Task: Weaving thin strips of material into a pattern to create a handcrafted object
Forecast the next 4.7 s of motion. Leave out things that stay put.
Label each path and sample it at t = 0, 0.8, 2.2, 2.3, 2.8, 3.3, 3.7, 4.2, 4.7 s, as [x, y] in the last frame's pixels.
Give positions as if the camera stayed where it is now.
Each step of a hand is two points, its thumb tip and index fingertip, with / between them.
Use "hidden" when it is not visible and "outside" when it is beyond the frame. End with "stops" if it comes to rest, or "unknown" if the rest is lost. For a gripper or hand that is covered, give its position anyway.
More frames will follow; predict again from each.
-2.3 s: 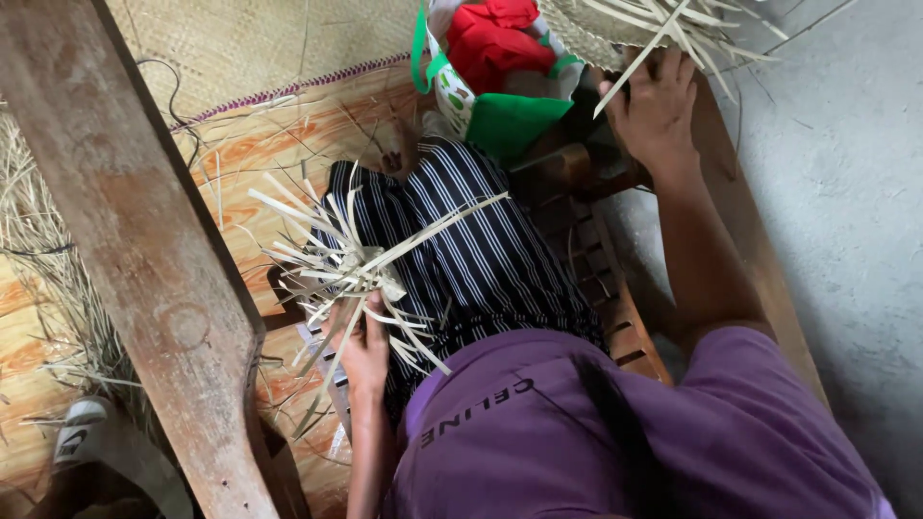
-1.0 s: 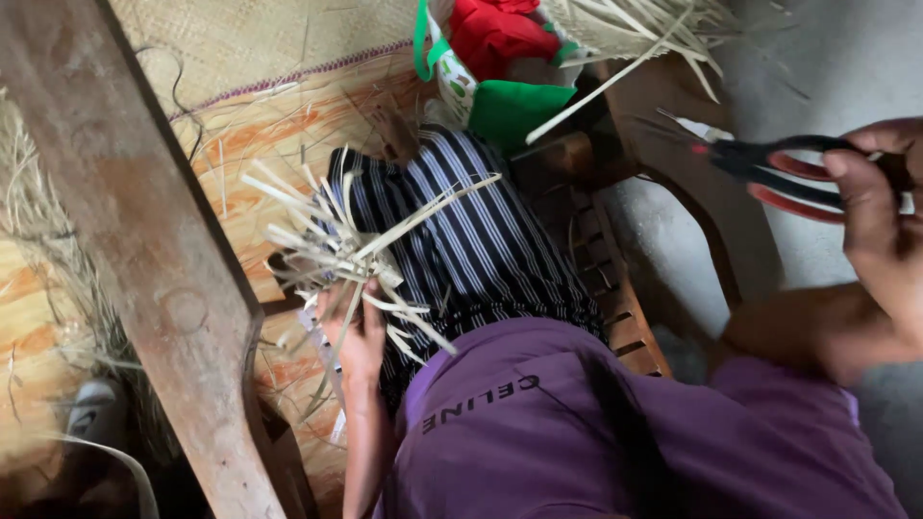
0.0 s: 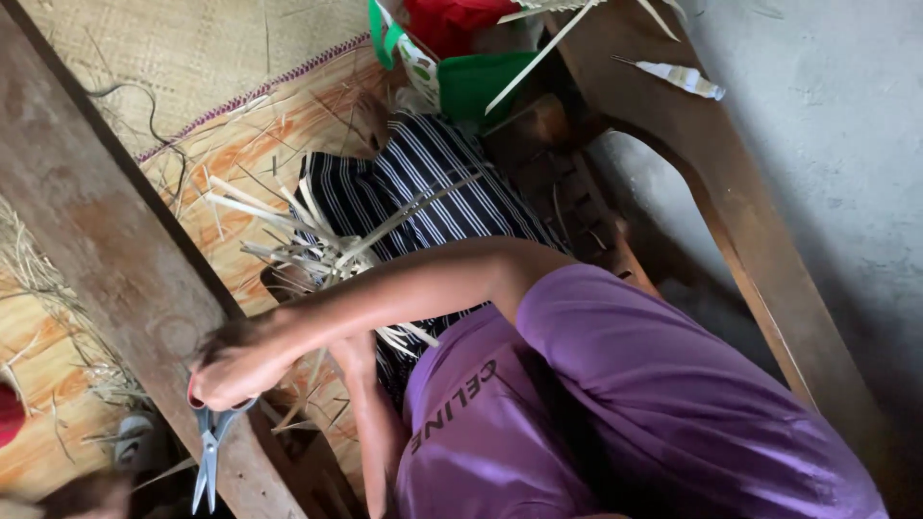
small woven straw piece with loose strips: [343, 262] [339, 258] [316, 265] [316, 262] [317, 273] [314, 272] [312, 274] [327, 273] [324, 271]
left hand: [368, 269]/[366, 263] [340, 275]/[346, 281] [340, 281]/[338, 273] [341, 282]/[344, 278] [350, 287]/[347, 282] [340, 291]/[345, 286] [323, 291]/[337, 293] [334, 289]/[338, 290] [342, 289]/[338, 292]
right hand: [231, 398]/[228, 391] [681, 80]/[665, 58] [337, 274]/[328, 269] [342, 264]/[323, 265] [326, 264]/[332, 263] [337, 283]/[327, 279] [343, 291]/[347, 276] [371, 298]/[367, 285] [350, 279]/[340, 276]

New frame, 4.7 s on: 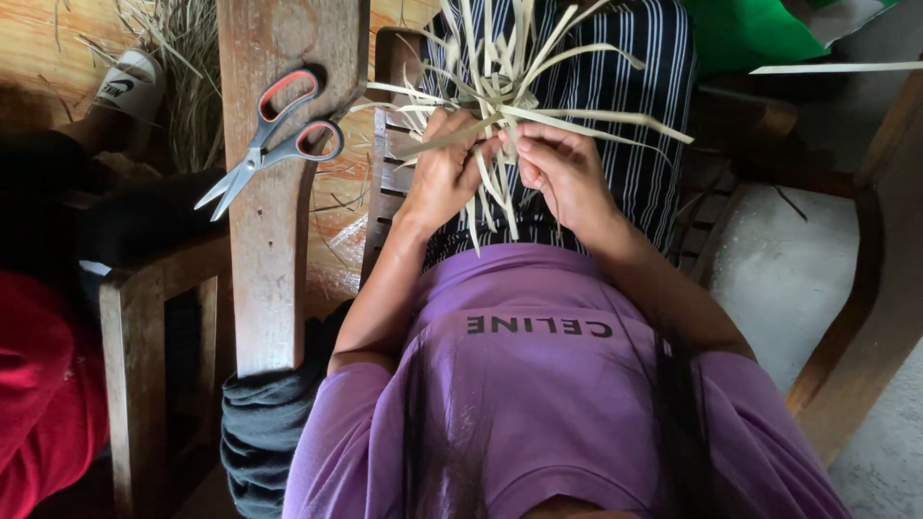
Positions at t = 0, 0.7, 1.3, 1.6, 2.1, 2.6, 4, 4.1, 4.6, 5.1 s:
small woven straw piece with loose strips: [499, 110] [477, 111] [464, 105] [466, 104] [475, 108] [479, 119] [470, 123] [468, 123] stops
left hand: [499, 142]/[490, 142] [492, 138]/[469, 147] [491, 132]/[482, 127] [485, 135]/[479, 130] [494, 154]/[494, 132] [475, 145]/[486, 142] [466, 129]/[474, 145] [472, 134]/[480, 141] [490, 166]/[489, 135] [499, 167]/[497, 127]
right hand: [517, 142]/[508, 129] [497, 142]/[487, 133] [488, 128]/[474, 114] [474, 147]/[471, 134] [490, 116]/[490, 113] [490, 174]/[491, 167] [465, 113]/[466, 118] [466, 106]/[467, 111] [465, 105]/[467, 111] [465, 113]/[477, 126]

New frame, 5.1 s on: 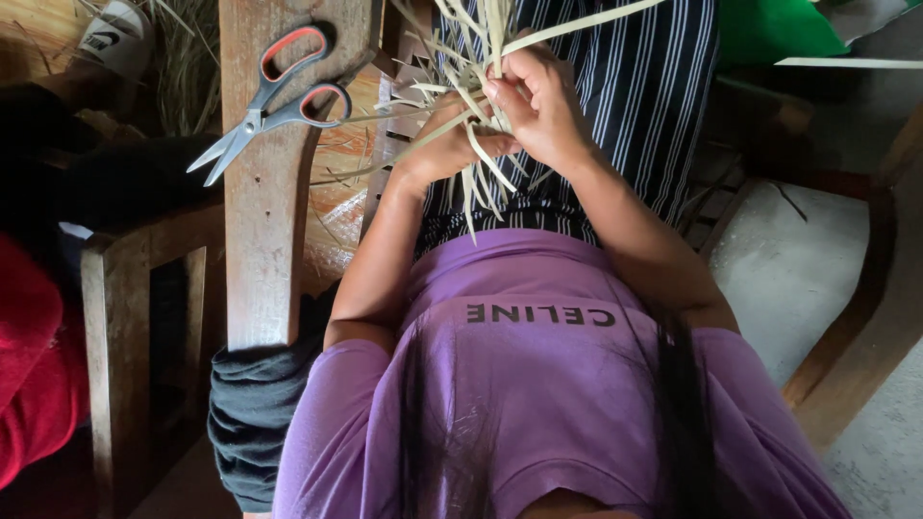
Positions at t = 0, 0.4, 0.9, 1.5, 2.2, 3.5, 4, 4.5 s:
small woven straw piece with loose strips: [485, 98] [488, 95] [481, 98] [499, 93] [486, 86] [491, 91] [480, 107] [475, 114]
left hand: [518, 143]/[519, 100] [511, 129]/[516, 112] [481, 86]/[491, 89] [489, 90]/[492, 85] [508, 112]/[492, 109] [469, 100]/[469, 63] [416, 167]/[409, 150] [438, 199]/[455, 193]
right hand: [487, 81]/[499, 96] [495, 77]/[495, 84] [500, 86]/[497, 87] [486, 145]/[486, 135] [524, 103]/[494, 98] [477, 132]/[488, 100] [478, 135]/[482, 109] [476, 134]/[481, 112]

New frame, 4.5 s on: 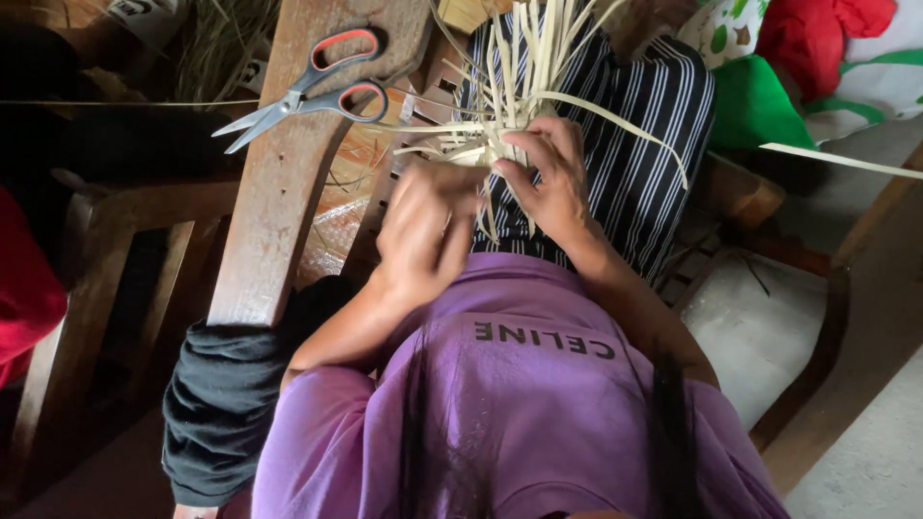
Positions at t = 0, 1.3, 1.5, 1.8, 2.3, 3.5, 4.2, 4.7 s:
small woven straw piece with loose strips: [508, 138] [541, 132] [547, 121] [572, 102] [614, 84] [623, 96] stops
left hand: [468, 203]/[485, 199] [520, 157]/[522, 152] [525, 143]/[516, 151] [540, 122]/[536, 131] [588, 106]/[586, 106] [582, 128]/[581, 129] [591, 126]/[591, 130] [591, 130]/[583, 131]
right hand: [499, 159]/[507, 140] [574, 142]/[558, 108] [565, 130]/[572, 105] [587, 115]/[611, 84] [633, 97]/[643, 85] [591, 145]/[593, 149] [601, 153]/[608, 145] [605, 150]/[597, 146]

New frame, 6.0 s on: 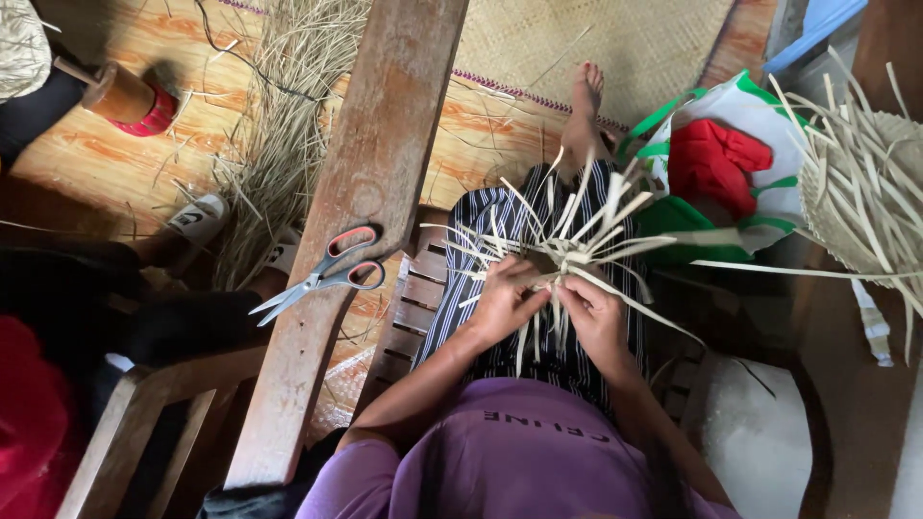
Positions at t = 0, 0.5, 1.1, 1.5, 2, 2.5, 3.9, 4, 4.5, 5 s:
right hand: [555, 288]/[554, 283] [549, 296]/[551, 294] [547, 309]/[560, 299] [559, 309]/[559, 303] [566, 297]/[561, 299] [554, 287]/[553, 273] [549, 307]/[555, 298] [552, 307]/[566, 300] [561, 305]/[560, 296] [563, 277]/[560, 278]

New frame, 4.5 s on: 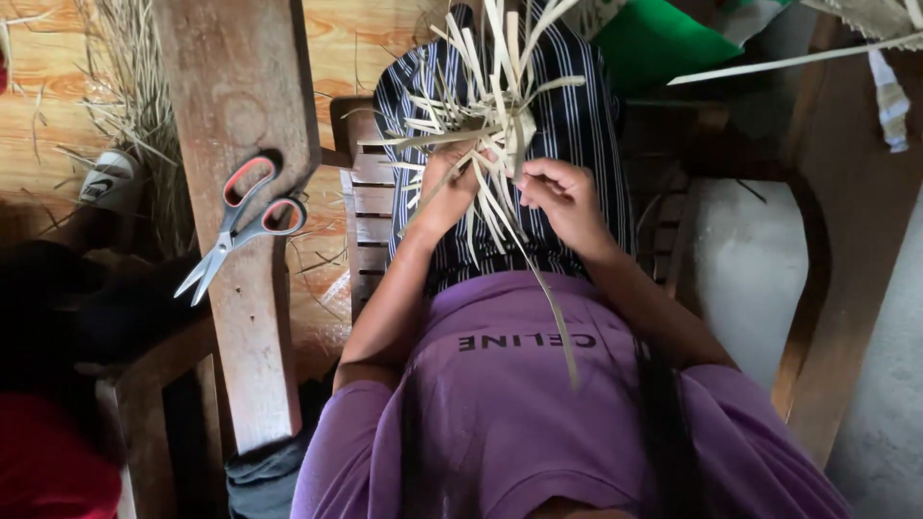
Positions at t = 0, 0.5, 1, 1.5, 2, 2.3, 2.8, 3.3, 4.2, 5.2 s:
small woven straw piece with loose strips: [499, 127] [505, 130] [497, 140] [496, 143] [489, 144] [489, 140] [480, 135] [478, 136] [469, 133] [480, 137]
left hand: [500, 145]/[492, 169] [518, 160]/[503, 153] [498, 149]/[501, 124] [506, 161]/[506, 142] [501, 158]/[506, 151] [491, 160]/[480, 171] [493, 158]/[483, 145] [470, 138]/[472, 133] [421, 185]/[441, 178] [454, 163]/[457, 158]
right hand: [516, 179]/[512, 168] [510, 144]/[507, 146] [515, 141]/[509, 142] [507, 147]/[511, 147] [506, 148]/[512, 152] [502, 189]/[496, 185] [496, 146]/[492, 134] [493, 149]/[488, 149] [491, 143]/[475, 137] [508, 122]/[497, 103]

